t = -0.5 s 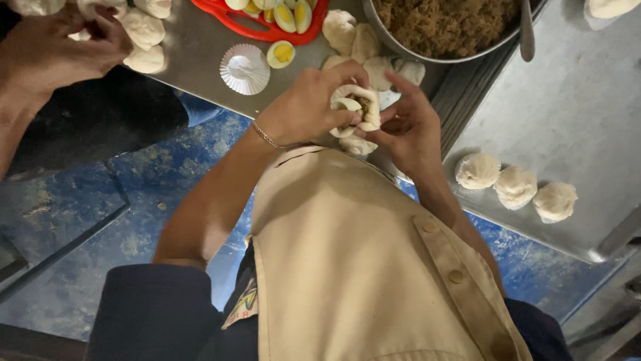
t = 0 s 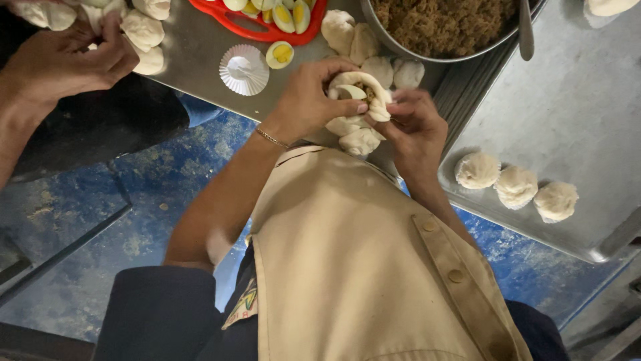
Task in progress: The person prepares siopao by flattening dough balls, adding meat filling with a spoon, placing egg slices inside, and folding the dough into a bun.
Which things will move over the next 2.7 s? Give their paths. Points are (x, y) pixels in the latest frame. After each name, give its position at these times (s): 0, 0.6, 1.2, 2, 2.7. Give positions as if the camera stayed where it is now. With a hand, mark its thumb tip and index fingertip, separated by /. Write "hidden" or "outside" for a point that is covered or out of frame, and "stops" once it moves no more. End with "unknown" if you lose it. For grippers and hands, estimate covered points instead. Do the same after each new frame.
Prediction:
left hand: (365, 109)/(363, 78) (366, 114)/(367, 67) (359, 113)/(364, 67) (363, 104)/(360, 67) (358, 94)/(363, 83)
right hand: (375, 122)/(385, 111) (370, 127)/(388, 103) (371, 125)/(387, 95) (367, 124)/(377, 107) (367, 119)/(378, 110)

